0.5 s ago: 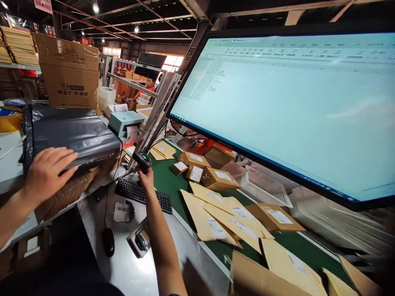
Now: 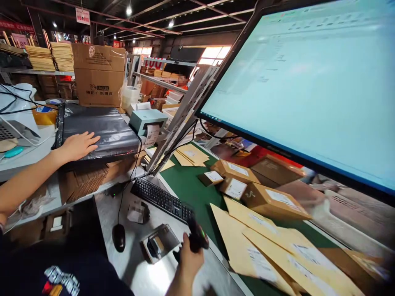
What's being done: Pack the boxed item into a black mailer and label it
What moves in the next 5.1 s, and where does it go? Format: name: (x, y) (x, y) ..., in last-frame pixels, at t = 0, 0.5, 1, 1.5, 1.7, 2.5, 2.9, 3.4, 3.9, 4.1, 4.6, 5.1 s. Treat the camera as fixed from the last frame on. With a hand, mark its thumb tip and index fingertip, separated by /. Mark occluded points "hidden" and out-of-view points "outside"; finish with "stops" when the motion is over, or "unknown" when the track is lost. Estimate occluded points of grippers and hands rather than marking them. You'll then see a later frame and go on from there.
black barcode scanner: (196, 234) outside outside stops
dark retail box with window: (159, 243) (159, 243) (159, 243) (159, 243) (159, 243) (159, 243) (159, 243) (159, 243) (159, 243) (159, 243) (161, 232) (160, 235)
small plastic-bagged part with white sticker: (138, 213) (138, 213) (138, 215) (137, 213) (141, 219) (148, 251) (141, 251) (151, 245) (141, 246) (138, 256) (148, 248) (155, 250)
left hand: (98, 147)/(99, 138) (120, 178)/(125, 173) (140, 208)/(139, 209) (135, 208)/(139, 208) (143, 211)/(147, 207) (144, 246)/(148, 245) (145, 244)/(140, 244) (153, 238)/(152, 237) (151, 242)/(145, 249) (148, 254)/(143, 255) (151, 234)/(158, 237) (152, 242)/(155, 243)
right hand: (184, 232)/(186, 238) (178, 294)/outside (155, 252)/(152, 247) (136, 227)/(139, 227) (138, 224)/(155, 226) (145, 255)/(150, 246) (144, 253)/(148, 252) (154, 244)/(155, 246) (139, 253)/(145, 241) (144, 258)/(143, 258) (152, 253)/(157, 260) (159, 256)/(165, 262)

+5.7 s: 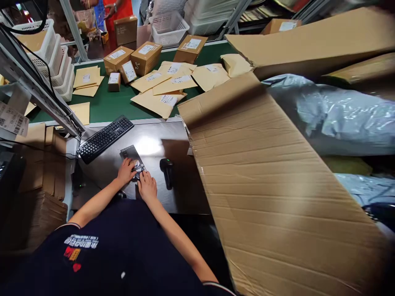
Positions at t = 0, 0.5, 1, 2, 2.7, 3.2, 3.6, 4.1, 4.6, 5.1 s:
dark retail box with window: (132, 161) (134, 162) (136, 167) (134, 165) (136, 170) (134, 172) (133, 172) (128, 173) (129, 177) (128, 178)
small plastic-bagged part with white sticker: (138, 169) (137, 168) (140, 168) (148, 167) (150, 172) (150, 174) (150, 172) (145, 173) (145, 183) hidden
left hand: (135, 172)/(135, 168) (132, 155)/(129, 147) (129, 158)/(125, 151) (119, 156)/(117, 153) (121, 156)/(119, 148) (117, 155)/(119, 150) (114, 155)/(116, 149) (112, 157)/(112, 149) (117, 162)/(117, 151) (111, 161)/(113, 150)

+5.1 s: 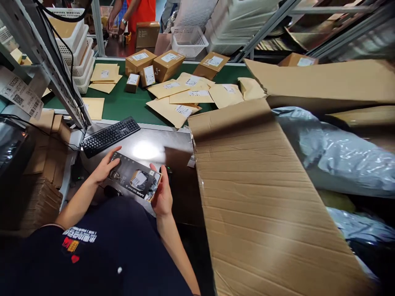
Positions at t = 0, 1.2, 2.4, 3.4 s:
dark retail box with window: (134, 177) (129, 178) (132, 191) (132, 193)
left hand: (119, 158)/(120, 148) (120, 164)/(115, 147) (135, 179)/(135, 171) (136, 170)/(135, 172)
right hand: (161, 176)/(161, 165) (149, 183)/(146, 172) (144, 177)/(144, 174) (140, 171)/(137, 173)

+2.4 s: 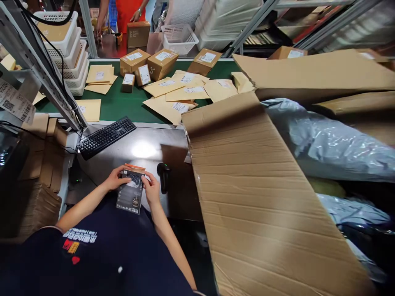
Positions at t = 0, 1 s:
left hand: (132, 178)/(132, 170) (133, 169)/(132, 171)

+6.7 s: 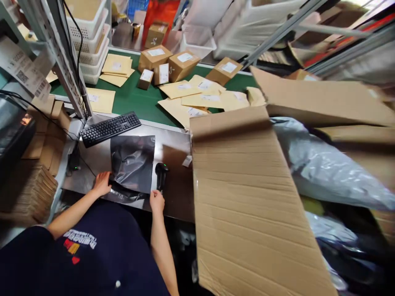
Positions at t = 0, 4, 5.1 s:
black plastic mailer: (132, 166) (135, 172) (140, 173)
left hand: (112, 185)/(112, 175) (97, 192)/(110, 188) (113, 169)/(110, 166)
right hand: (151, 192)/(150, 191) (160, 207)/(155, 199) (162, 179)/(158, 185)

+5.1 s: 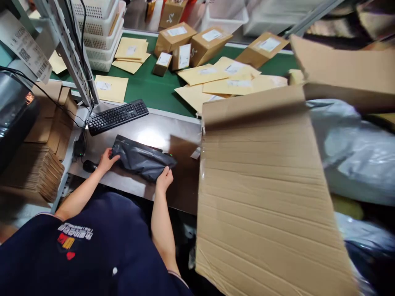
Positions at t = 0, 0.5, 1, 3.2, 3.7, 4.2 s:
black plastic mailer: (142, 159) (134, 159) (132, 160) (141, 160) (141, 160) (137, 165)
white shipping label: (26, 48) (26, 48) (26, 48) outside outside (26, 48)
left hand: (118, 156)/(115, 154) (110, 158)/(111, 162) (112, 153)/(112, 156) outside/(6, 53) outside (52, 61)/(57, 64)
right hand: (167, 168)/(163, 175) (162, 160)/(158, 164) (158, 160)/(157, 165) unknown

